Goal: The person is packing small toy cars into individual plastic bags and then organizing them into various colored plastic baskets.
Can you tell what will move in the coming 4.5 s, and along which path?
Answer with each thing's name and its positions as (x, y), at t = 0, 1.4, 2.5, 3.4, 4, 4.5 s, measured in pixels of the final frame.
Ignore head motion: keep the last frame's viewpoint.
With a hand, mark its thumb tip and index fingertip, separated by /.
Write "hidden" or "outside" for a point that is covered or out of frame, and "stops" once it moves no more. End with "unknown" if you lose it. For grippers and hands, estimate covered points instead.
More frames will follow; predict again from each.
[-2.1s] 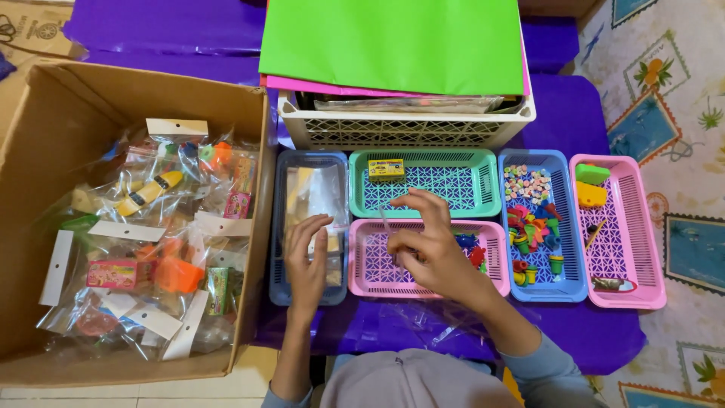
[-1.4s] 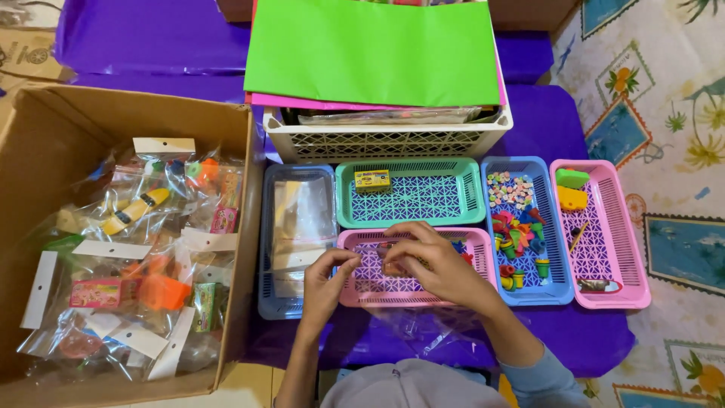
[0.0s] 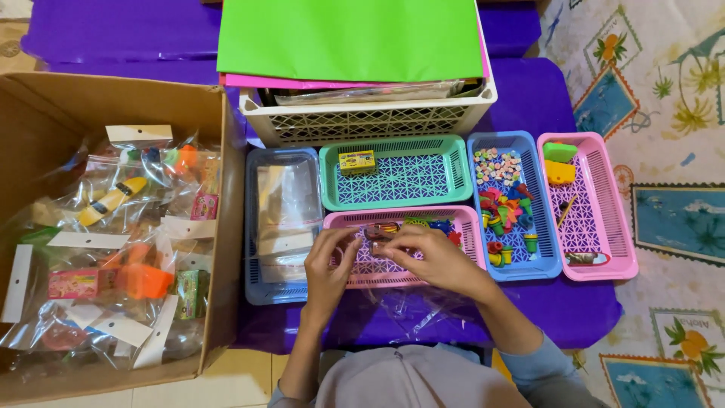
small clear plastic bag: (368, 247) (374, 270) (366, 263) (340, 273) (316, 289) (313, 289)
left hand: (360, 239)/(358, 227) (363, 281)/(361, 264) (350, 265)/(351, 256) (314, 250)/(318, 255) (290, 265)/(295, 272) (283, 265)/(288, 272)
right hand: (388, 255)/(383, 256) (397, 270)/(391, 251) (381, 264)/(380, 258) (385, 267)/(371, 245) (397, 252)/(387, 244) (404, 240)/(401, 230)

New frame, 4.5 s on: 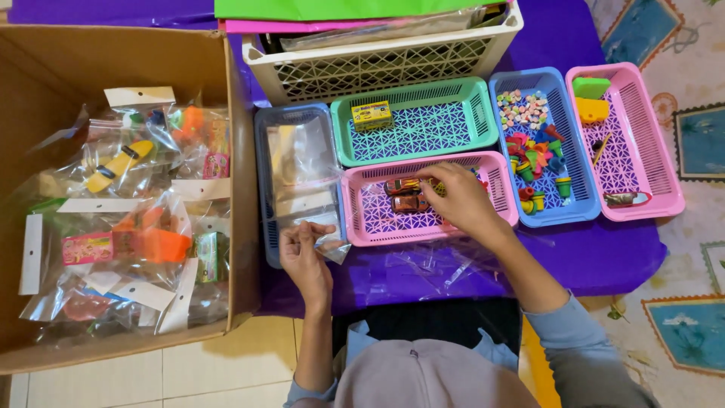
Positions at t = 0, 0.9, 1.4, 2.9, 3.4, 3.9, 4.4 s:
brown toy car with black underside: (409, 204) (410, 195) (458, 188) (453, 204) (454, 208) (459, 195) (468, 189)
small clear plastic bag: (333, 245) (347, 244) (358, 244) (370, 243) (372, 245) (376, 249) (381, 250)
left hand: (300, 222)/(306, 230) (315, 220)/(319, 228) (329, 218)/(333, 226) (347, 218)/(348, 226) (346, 220)/(349, 227) (352, 220)/(355, 226) (357, 220)/(361, 228)
right hand: (424, 188)/(419, 178) (405, 213)/(411, 192) (457, 177)/(448, 156) (456, 197)/(442, 175) (461, 193)/(438, 181) (477, 188)/(456, 164) (476, 186)/(476, 159)

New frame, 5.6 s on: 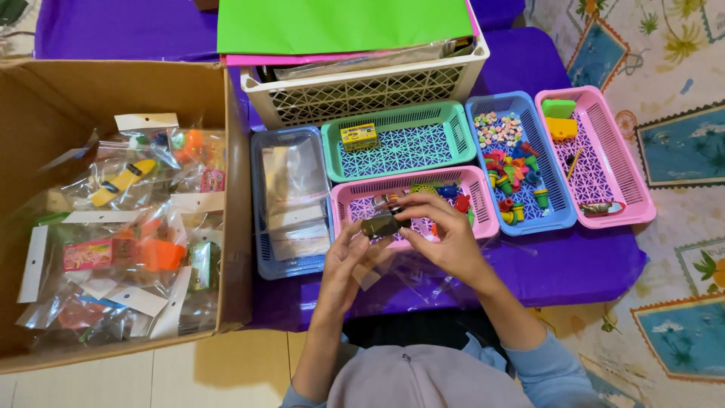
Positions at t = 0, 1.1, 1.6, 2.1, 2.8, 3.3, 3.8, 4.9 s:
brown toy car with black underside: (382, 224) (376, 229) (374, 237) (368, 247) (368, 245) (366, 240) (365, 235) (383, 231)
small clear plastic bag: (372, 264) (374, 267) (380, 262) (378, 261) (377, 258) (376, 256) (374, 247) (381, 241)
left hand: (364, 241)/(366, 221) (374, 237)/(370, 214) (375, 240)/(373, 213) (367, 239)/(367, 227) (364, 236)/(363, 221) (363, 239)/(366, 219) (368, 241)/(368, 226) (352, 223)/(354, 224)
right hand: (398, 231)/(395, 217) (393, 235)/(398, 208) (390, 237)/(392, 230) (386, 242)/(386, 235) (386, 243)/(386, 236) (387, 238)/(385, 234) (389, 240)/(384, 230) (403, 227)/(406, 208)

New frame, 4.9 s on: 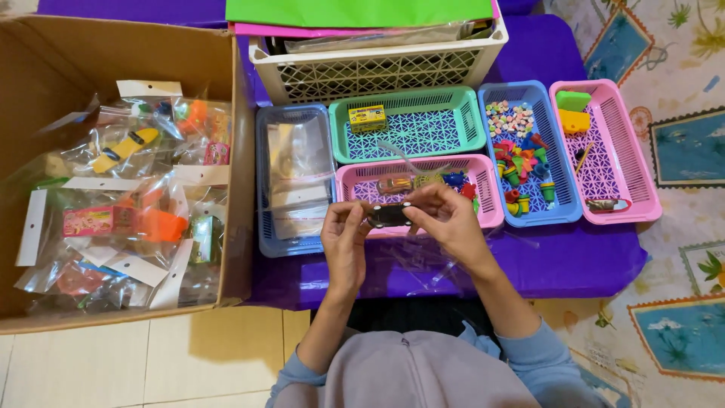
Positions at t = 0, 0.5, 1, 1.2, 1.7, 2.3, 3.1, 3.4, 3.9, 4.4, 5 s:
brown toy car with black underside: (389, 215) (398, 234) (398, 237) (396, 240) (390, 233) (395, 235) hidden hidden hidden hidden hidden
small clear plastic bag: (386, 226) (392, 230) (393, 228) (392, 228) (390, 229) (394, 229) (397, 229) (397, 228) (397, 233) stops
left hand: (358, 206)/(359, 206) (367, 207)/(371, 202) (364, 199)/(367, 195) (361, 200)/(365, 195) (384, 215)/(385, 201) (396, 219)/(397, 199) (388, 226)/(399, 208) (388, 227)/(399, 210) (387, 232)/(397, 214) (390, 231)/(399, 214) (388, 235)/(400, 219)
right hand: (408, 212)/(413, 193) (412, 231)/(413, 213) (421, 208)/(422, 196) (424, 205)/(427, 192) (403, 219)/(399, 217) (398, 202)/(398, 204) (403, 210)/(401, 207) (402, 210)/(402, 208) (402, 213)/(403, 212) (404, 212)/(406, 213) (413, 210)/(410, 213)

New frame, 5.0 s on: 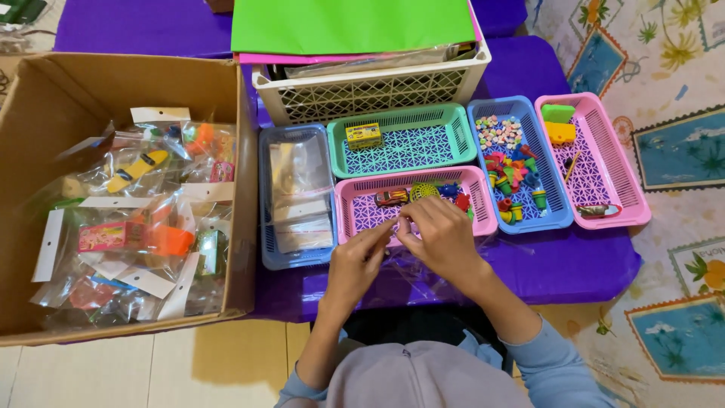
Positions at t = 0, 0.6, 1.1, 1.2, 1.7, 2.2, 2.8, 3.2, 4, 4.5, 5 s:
brown toy car with black underside: hidden (378, 251) hidden hidden hidden hidden (389, 245) (391, 248) stops
right hand: (407, 214)/(404, 216) (425, 206)/(424, 208) (396, 225)/(398, 221) (398, 224)/(398, 220) (398, 220)/(398, 221) (406, 220)/(405, 225) (413, 218)/(411, 218) (411, 222)/(408, 213) (406, 221)/(407, 221) (397, 226)/(401, 220) (402, 222)/(402, 220)

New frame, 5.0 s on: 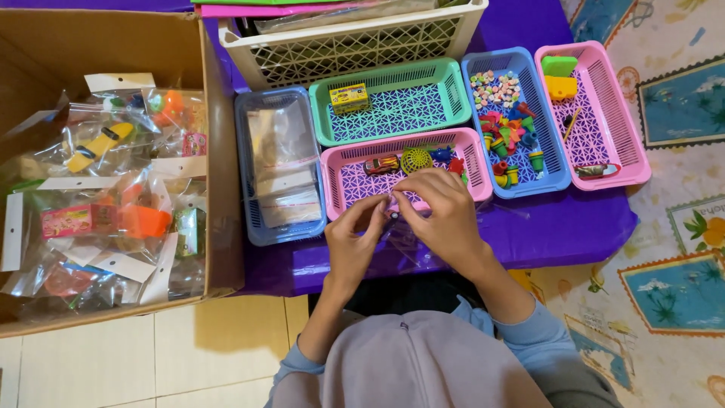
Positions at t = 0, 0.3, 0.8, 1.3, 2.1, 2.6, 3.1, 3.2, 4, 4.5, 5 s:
brown toy car with black underside: (391, 218) (389, 217) (378, 218) (356, 213) (350, 222) (371, 227) (361, 234) (362, 233) (353, 225) (346, 224) (346, 227)
small clear plastic bag: (391, 213) (390, 212) (383, 214) (357, 210) (349, 219) (369, 223) (359, 231) (359, 230) (351, 222) (344, 221) (343, 224)
thin clear adhesive backing strip: hidden hidden (398, 191) (418, 180) (413, 222) (408, 229) hidden hidden hidden hidden hidden
left hand: (385, 205)/(391, 196) (381, 204)/(386, 195) (366, 202)/(373, 195) (331, 198)/(337, 190) (307, 206)/(315, 196) (335, 208)/(342, 199) (325, 217)/(332, 208) (322, 216)/(329, 207) (311, 210)/(319, 201) (304, 208)/(311, 199) (309, 215)/(316, 205)
right hand: (396, 191)/(396, 190) (401, 190)/(399, 191) (415, 183)/(415, 185) (448, 174)/(448, 176) (431, 224)/(432, 223) (421, 235)/(423, 235) (416, 225)/(415, 214) (419, 222)/(417, 213) (414, 236)/(408, 233) (402, 241)/(396, 237) (417, 220)/(417, 209)

